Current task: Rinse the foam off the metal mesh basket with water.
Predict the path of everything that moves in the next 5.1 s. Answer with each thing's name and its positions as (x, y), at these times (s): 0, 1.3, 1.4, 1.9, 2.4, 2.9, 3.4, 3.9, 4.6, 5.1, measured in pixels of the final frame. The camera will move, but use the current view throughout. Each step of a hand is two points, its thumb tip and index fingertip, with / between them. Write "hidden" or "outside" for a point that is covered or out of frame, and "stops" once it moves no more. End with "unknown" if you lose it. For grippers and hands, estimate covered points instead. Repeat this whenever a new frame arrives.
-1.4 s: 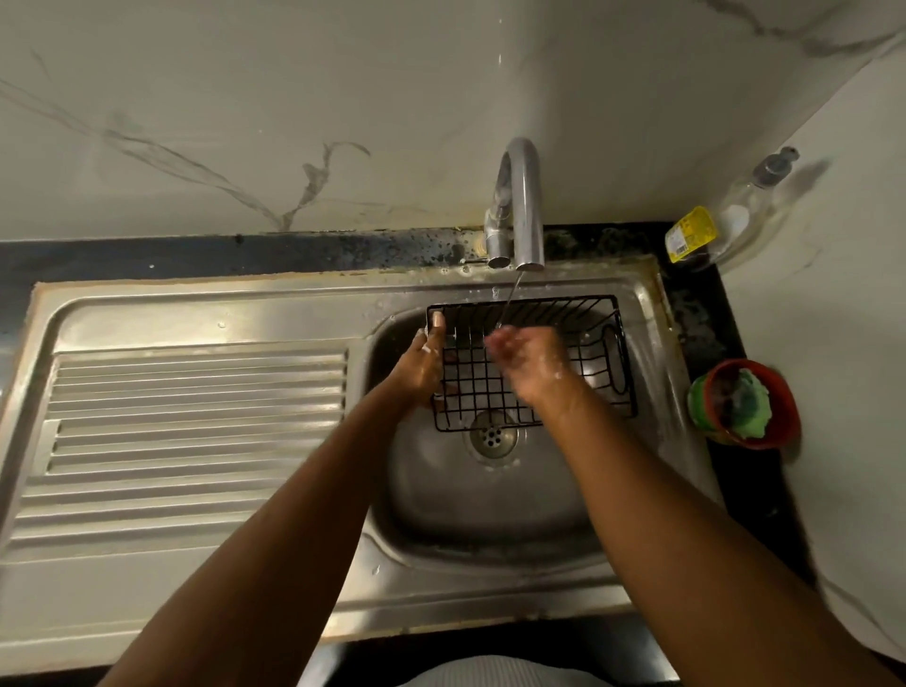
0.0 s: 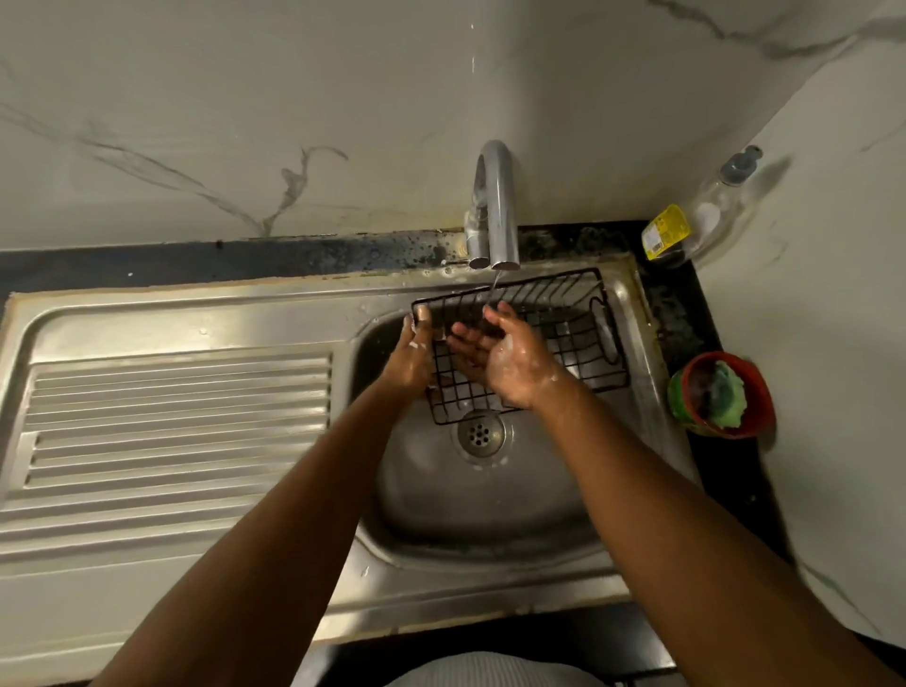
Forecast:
black wire mesh basket: (521, 347) (437, 360) (463, 373) (486, 370) (459, 384) (476, 381) (504, 374) (461, 376) (445, 377) (475, 361)
left hand: (430, 304)/(433, 309) (358, 332)/(372, 357) (379, 353)/(390, 368) (389, 309)/(415, 331) (401, 300)/(416, 339) (459, 297)/(450, 325) (517, 288)/(510, 298) (462, 266)/(435, 306) (412, 289)/(407, 332) (395, 309)/(397, 358)
right hand: (482, 319)/(480, 311) (489, 376)/(543, 380) (503, 362)/(562, 373) (524, 314)/(526, 322) (452, 307)/(446, 310) (475, 290)/(467, 304) (530, 286)/(520, 292) (457, 275)/(460, 286) (447, 286)/(440, 290) (536, 310)/(558, 309)

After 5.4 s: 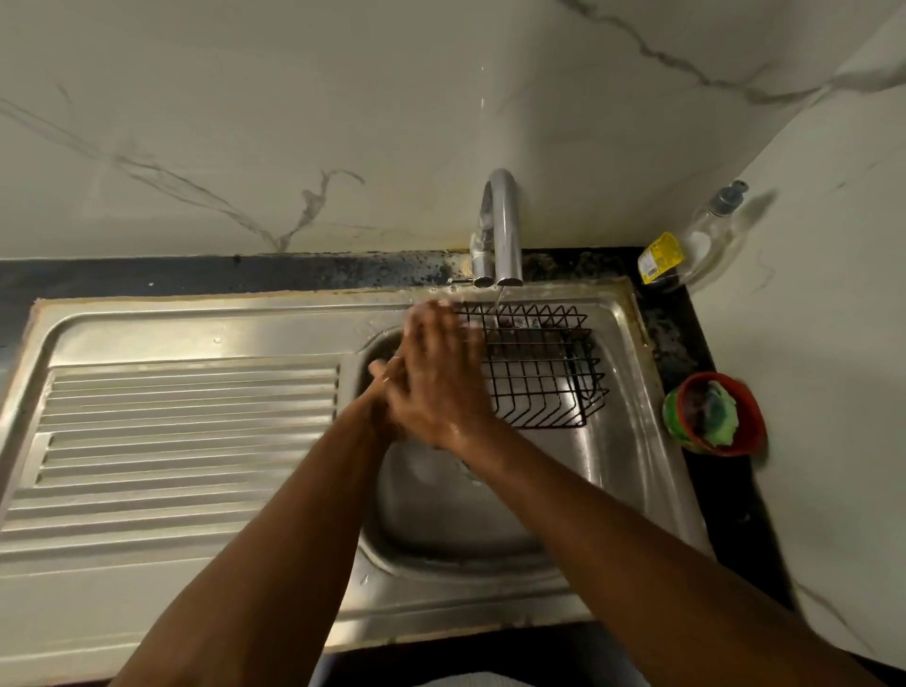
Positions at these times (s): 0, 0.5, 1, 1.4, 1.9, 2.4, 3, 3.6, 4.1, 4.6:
black wire mesh basket: (512, 365) (478, 370) (461, 369) (470, 384) (501, 382) (446, 363) (483, 376) (516, 366) (471, 360) (506, 353)
left hand: (394, 354)/(424, 355) (399, 328)/(406, 378) (379, 333)/(389, 384) (388, 344)/(394, 393) (424, 335)/(429, 382) (359, 330)/(356, 381) (394, 338)/(396, 382) (431, 320)/(438, 363) (383, 326)/(389, 370) (422, 315)/(432, 358)
right hand: (380, 366)/(413, 313) (526, 347)/(566, 326) (515, 350)/(537, 317) (530, 347)/(558, 323) (574, 336)/(578, 351) (512, 306)/(536, 312) (548, 324)/(562, 345) (585, 321)/(607, 330) (535, 304)/(562, 309) (572, 302)/(599, 308)

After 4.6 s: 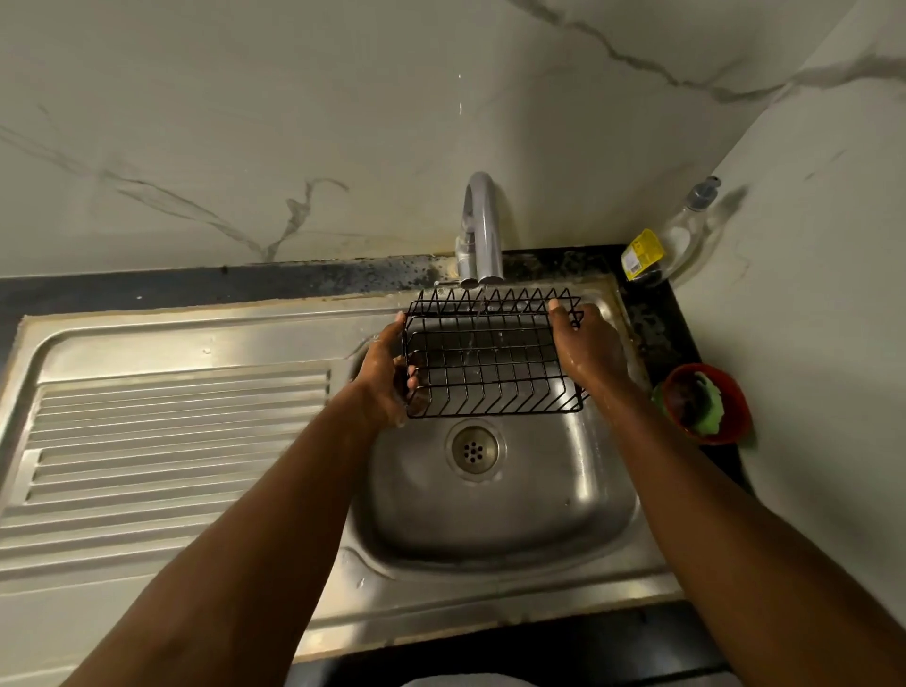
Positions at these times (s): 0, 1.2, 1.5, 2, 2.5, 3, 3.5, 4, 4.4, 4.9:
black wire mesh basket: (494, 353) (501, 389) (510, 397) (543, 388) (531, 391) (501, 346) (517, 314) (491, 382) (482, 372) (471, 373)
left hand: (409, 318)/(420, 360) (449, 314)/(483, 333) (477, 297)/(501, 329) (487, 304)/(497, 315) (505, 295)/(516, 321) (469, 301)/(483, 327) (468, 282)/(490, 298) (499, 328)/(498, 350) (475, 329)/(470, 346) (382, 319)/(401, 332)
right hand: (556, 300)/(584, 306) (548, 412)/(527, 428) (548, 438)/(533, 441) (551, 425)/(540, 445) (548, 440)/(538, 443) (523, 400)/(496, 410) (570, 347)/(575, 393) (539, 297)/(556, 271) (493, 310)/(521, 341) (510, 307)/(527, 343)

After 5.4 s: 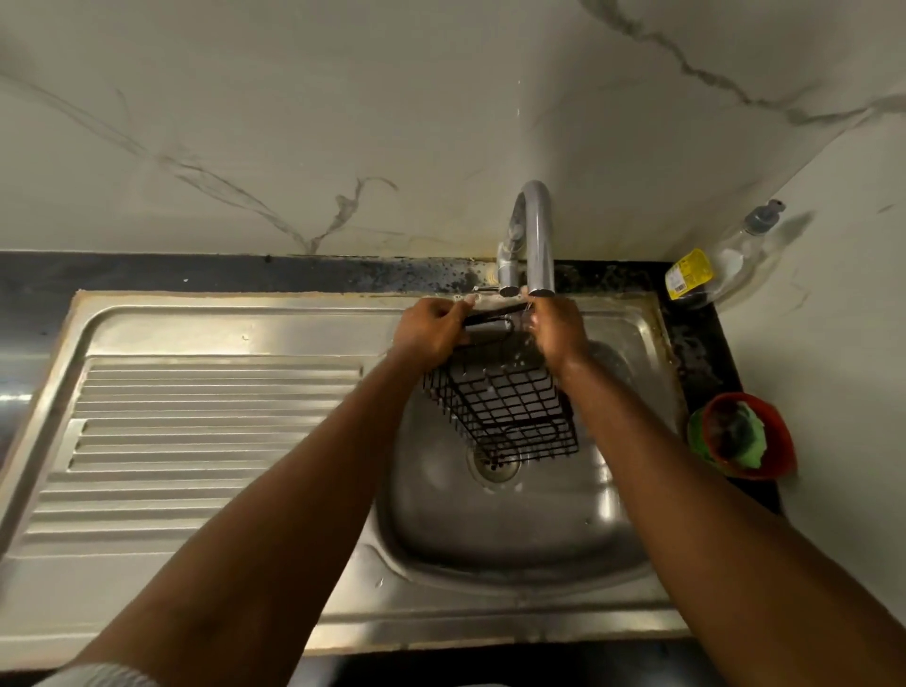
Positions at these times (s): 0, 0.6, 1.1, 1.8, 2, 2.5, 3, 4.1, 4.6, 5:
black wire mesh basket: (501, 388) (483, 390) (514, 376) (503, 396) (496, 404) (515, 396) (486, 375) (505, 402) (512, 370) (480, 375)
left hand: (472, 293)/(471, 323) (473, 270)/(472, 320) (475, 317)/(470, 353) (440, 319)/(437, 333) (460, 317)/(457, 333) (437, 309)/(458, 345) (394, 339)/(408, 346) (423, 343)/(439, 373) (423, 334)/(443, 365) (398, 346)/(396, 376)
right hand: (533, 288)/(523, 316) (507, 301)/(512, 330) (573, 285)/(550, 316) (548, 331)/(550, 348) (493, 334)/(497, 356) (535, 308)/(544, 344) (538, 342)/(531, 367) (543, 320)/(550, 342) (426, 341)/(458, 297) (544, 329)/(582, 305)

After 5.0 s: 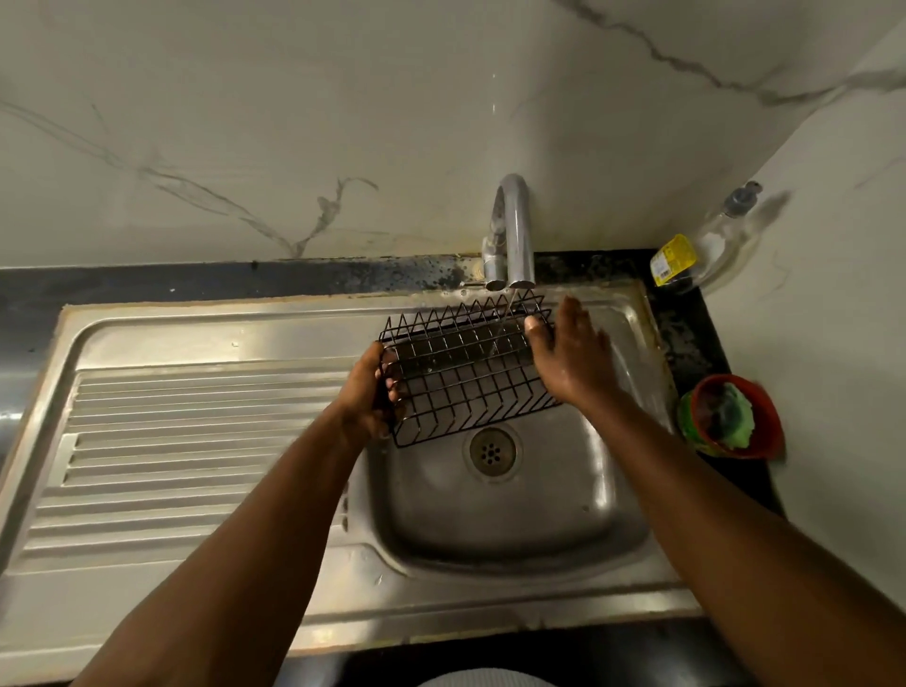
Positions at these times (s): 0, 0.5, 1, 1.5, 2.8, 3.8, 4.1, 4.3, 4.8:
black wire mesh basket: (470, 370) (470, 375) (482, 379) (493, 376) (498, 412) (485, 430) stops
left hand: (387, 346)/(386, 375) (383, 354)/(393, 379) (386, 351)/(398, 376) (404, 326)/(433, 350) (417, 370)/(431, 370) (436, 414)/(408, 403) (436, 389)/(415, 382) (433, 343)/(430, 349) (434, 361)/(429, 368)
right hand: (531, 321)/(568, 296) (445, 347)/(465, 301) (572, 328)/(538, 366) (586, 318)/(547, 348) (575, 406)/(562, 380) (547, 429)/(556, 382) (538, 379)/(553, 351) (513, 301)/(517, 286) (472, 294)/(471, 282)

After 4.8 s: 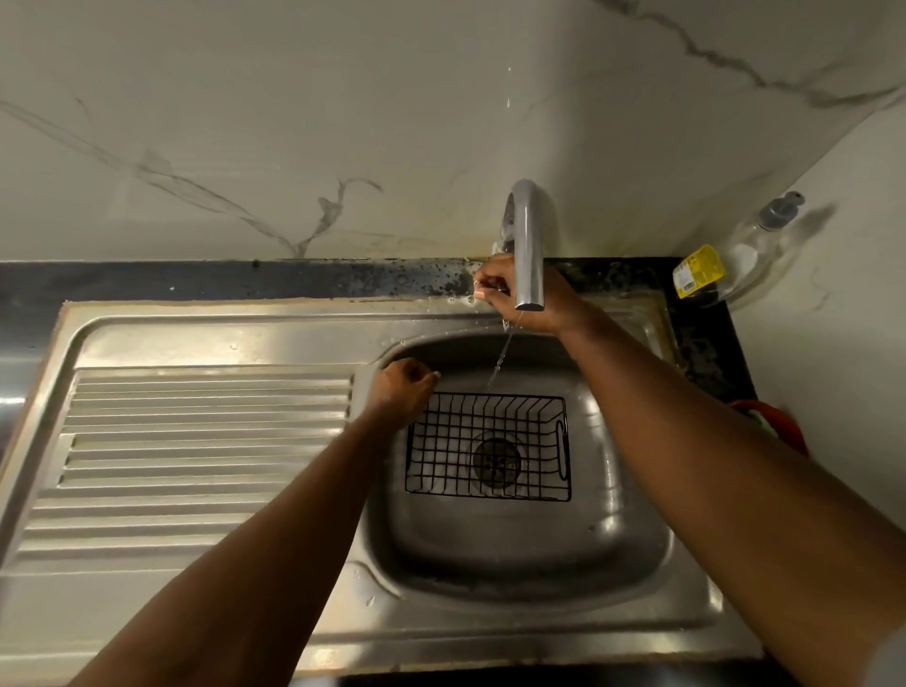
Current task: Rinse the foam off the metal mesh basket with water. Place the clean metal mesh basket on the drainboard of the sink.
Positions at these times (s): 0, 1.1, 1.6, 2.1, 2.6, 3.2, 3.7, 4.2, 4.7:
black wire mesh basket: (488, 446) (493, 434) (525, 464) (522, 446) (515, 462) (481, 445) (321, 443) (164, 472) (143, 501)
left hand: (437, 371)/(432, 378) (456, 454)/(459, 451) (478, 402)/(470, 403) (469, 405)/(438, 405) (454, 406)/(429, 419) (404, 397)/(401, 384) (193, 421)/(203, 403) (29, 454)/(63, 444) (7, 490)/(78, 470)
right hand: (479, 303)/(478, 290) (542, 451)/(553, 466) (613, 366)/(623, 404) (638, 395)/(611, 439) (592, 432)/(585, 449) (570, 430)/(575, 417) (402, 408)/(452, 395) (215, 424)/(297, 411) (198, 460)/(270, 443)

